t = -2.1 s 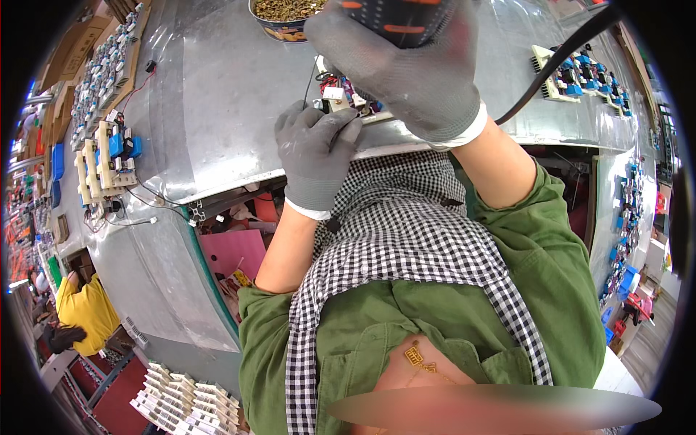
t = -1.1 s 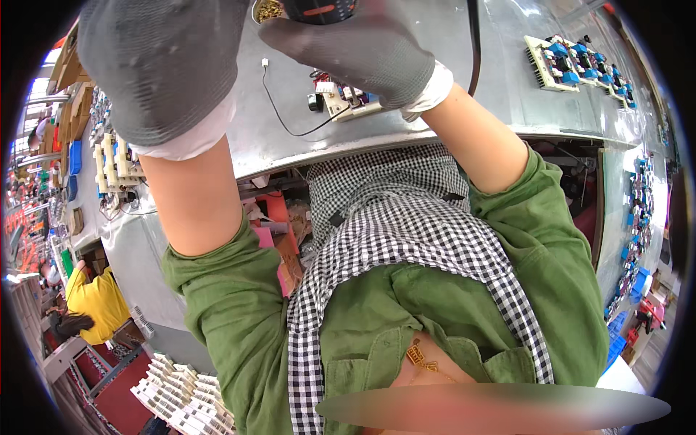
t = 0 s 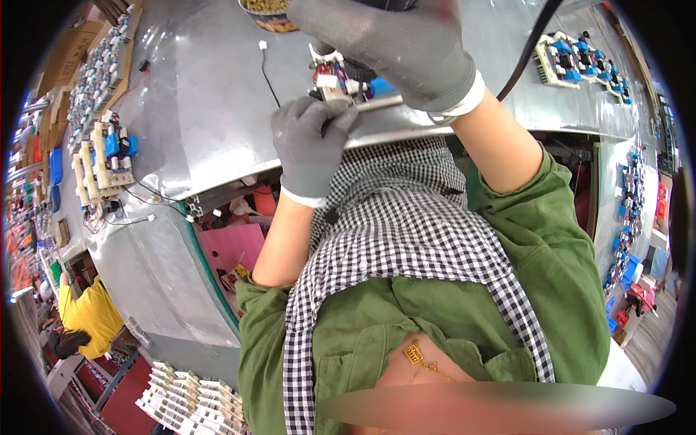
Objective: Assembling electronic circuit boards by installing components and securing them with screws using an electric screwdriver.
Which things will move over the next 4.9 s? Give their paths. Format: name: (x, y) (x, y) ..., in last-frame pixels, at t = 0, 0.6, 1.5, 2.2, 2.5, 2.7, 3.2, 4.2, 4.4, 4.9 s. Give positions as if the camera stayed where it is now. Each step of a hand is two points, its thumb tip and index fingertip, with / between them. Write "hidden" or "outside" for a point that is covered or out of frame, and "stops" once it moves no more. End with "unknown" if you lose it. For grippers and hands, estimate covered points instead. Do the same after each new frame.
orange and black electric screwdriver: (370, 22) outside outside outside outside outside outside (529, 6) (529, 16) (502, 7)
purple circuit board on white base: (353, 83) (372, 81) (368, 74) (380, 64) (387, 65) (381, 64) (381, 62) (371, 67) (374, 67) (363, 61)
left hand: (354, 115)/(339, 108) (379, 131)/(342, 76) (376, 125)/(345, 71) (373, 124)/(333, 75) (378, 126)/(336, 76) (376, 125)/(333, 76) (376, 126)/(337, 75) (374, 121)/(337, 70) stops
right hand: outside outside outside outside outside outside outside outside outside (456, 37)/(461, 15)

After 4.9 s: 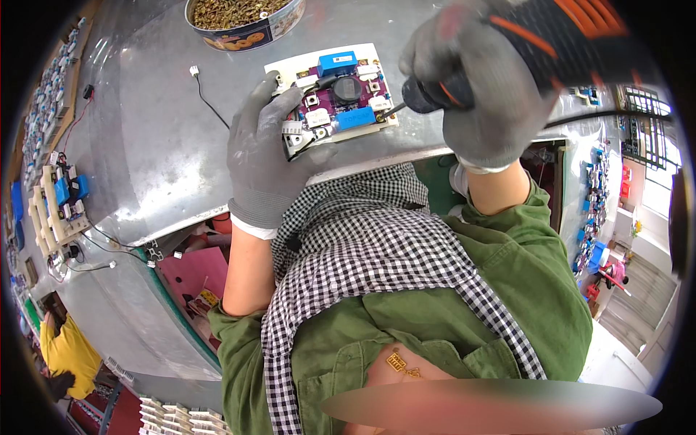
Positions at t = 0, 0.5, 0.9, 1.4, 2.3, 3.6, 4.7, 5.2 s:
orange and black electric screwdriver: (527, 52) (465, 35) outside outside (542, 9) hidden outside outside
purple circuit board on white base: (334, 96) (346, 92) (172, 112) (84, 190) stops
purple circuit board on white base: (546, 75) (546, 75) (546, 75) (546, 75) (401, 114) (374, 120) stops
left hand: (337, 143)/(295, 89) (328, 129)/(294, 63) (212, 131)/(178, 109) (263, 40)/outside (332, 114)/(317, 35) (294, 50)/(268, 6) (313, 72)/(303, 53) (350, 95)/(323, 51)
right hand: (460, 80)/(471, 53) outside outside outside unknown

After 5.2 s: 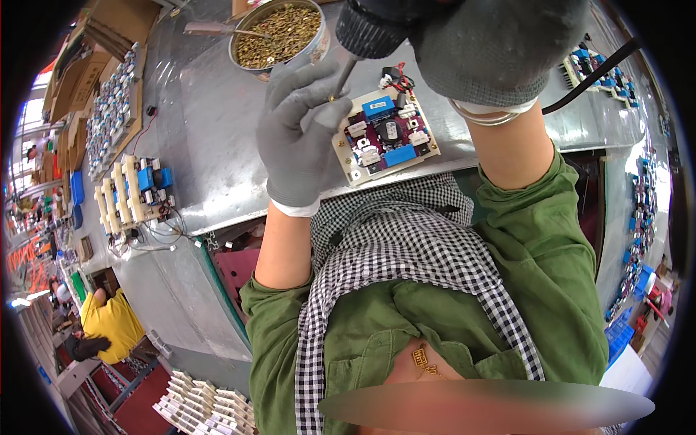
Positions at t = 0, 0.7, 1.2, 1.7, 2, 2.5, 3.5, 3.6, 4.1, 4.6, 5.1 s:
orange and black electric screwdriver: (381, 20) (475, 17) (444, 40) (352, 51) (362, 49) (381, 52) (394, 16) (382, 22) (420, 18) (410, 19) (453, 52)
purple circuit board on white base: (385, 134) (400, 134) (384, 135) (384, 135) (384, 135) (384, 135) (400, 133) (400, 130) (389, 126) stops
left hand: (360, 114)/(335, 80) (417, 177)/(365, 98) (337, 135)/(301, 100) (330, 139)/(323, 124) (335, 142)/(315, 121) (360, 144)/(312, 101) (405, 166)/(345, 95) (379, 140)/(339, 86) (290, 31)/(291, 25) (334, 110)/(304, 85) (376, 132)/(356, 107)
right hand: outside (418, 14)/outside (391, 35)/outside outside outside outside (315, 59)/(324, 33) (310, 32)/(326, 9) outside unknown

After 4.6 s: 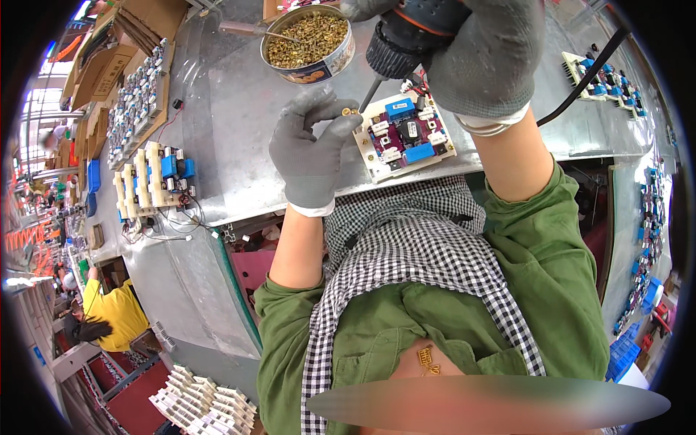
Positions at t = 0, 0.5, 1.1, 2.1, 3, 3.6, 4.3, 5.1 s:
orange and black electric screwdriver: (413, 27) (457, 59) (528, 77) (494, 82) (587, 33) (581, 41) (544, 45) (397, 130)
purple circuit board on white base: (405, 134) (405, 134) (400, 126) (380, 144) stops
black wire with white connector: hidden hidden hidden hidden hidden hidden outside (261, 212)
left hand: (352, 115)/(326, 91) (390, 137)/(373, 113) (413, 154)/(412, 146) (405, 146)/(387, 115) outside outside outside (299, 180)/(309, 188)
right hand: outside outside (467, 78)/(468, 62) (515, 0)/(416, 16) (522, 35)/(528, 29) (515, 48)/(528, 21) (498, 53)/(496, 41) (340, 71)/outside

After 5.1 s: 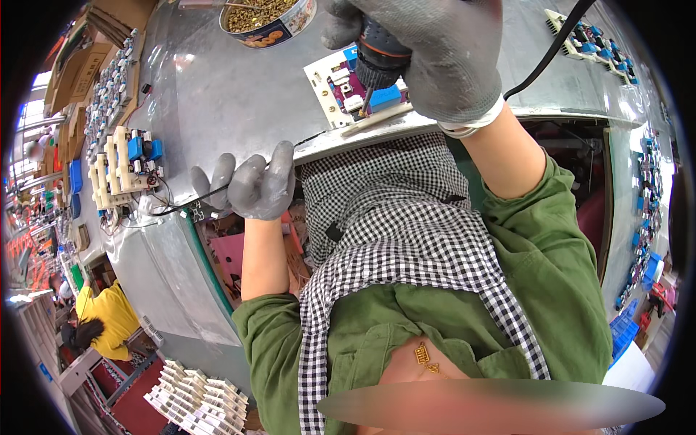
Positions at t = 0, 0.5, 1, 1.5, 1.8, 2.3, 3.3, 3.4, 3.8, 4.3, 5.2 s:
orange and black electric screwdriver: (386, 49) (383, 47) (391, 46) (406, 30) (375, 8) outside (359, 6) (366, 13) (363, 5) outside (452, 0)
purple circuit board on white base: (357, 87) (357, 87) (357, 87) (357, 87) (357, 87) (357, 87) (353, 103) (352, 102) (389, 87) (395, 96) (383, 96)
black wire with white connector: (234, 183) (234, 184) (242, 178) (257, 129) (279, 113) (279, 113) (270, 134) (270, 133) (274, 124) stops
left hand: (275, 145)/(287, 152) (278, 144)/(295, 147) (287, 142)/(303, 145) (303, 140)/(297, 118) (81, 85)/(106, 30) unknown
right hand: outside outside outside (298, 29)/outside (285, 41)/outside (283, 45)/outside (293, 46)/outside (294, 37)/outside outside outside unknown

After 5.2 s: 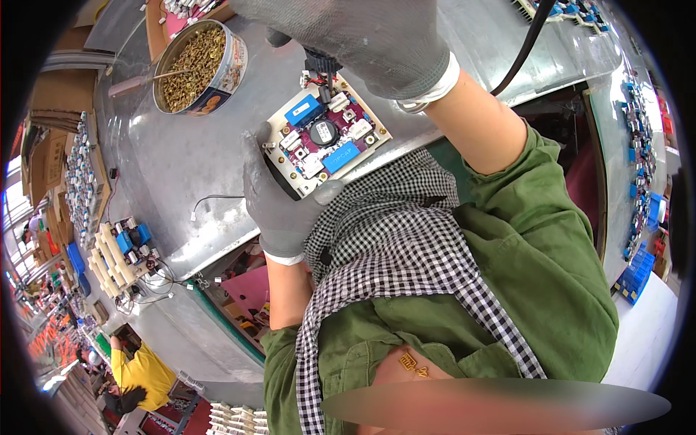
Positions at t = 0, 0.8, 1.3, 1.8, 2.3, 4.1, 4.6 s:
orange and black electric screwdriver: (323, 54) (316, 53) (381, 52) (390, 62) (358, 80) hidden outside
purple circuit board on white base: (324, 136) (323, 133) (315, 122) (322, 127) (313, 124) (136, 229) (136, 229)
purple circuit board on white base: (541, 7) (541, 7) (541, 7) (541, 7) (541, 7) (541, 7) (403, 41)
purple circuit board on white base: (571, 10) (571, 10) (571, 10) (571, 10) (571, 10) (571, 10) outside
purple circuit board on white base: (590, 17) (590, 17) (590, 17) (590, 17) (590, 17) (590, 17) outside
purple circuit board on white base: (600, 25) (600, 25) (600, 25) hidden hidden hidden (532, 7)
left hand: (348, 182)/(248, 135) (347, 173)/(253, 128) (332, 157)/(247, 118) (344, 165)/(253, 118) (337, 166)/(266, 118) (522, 64)/outside (389, 101)/(366, 54)

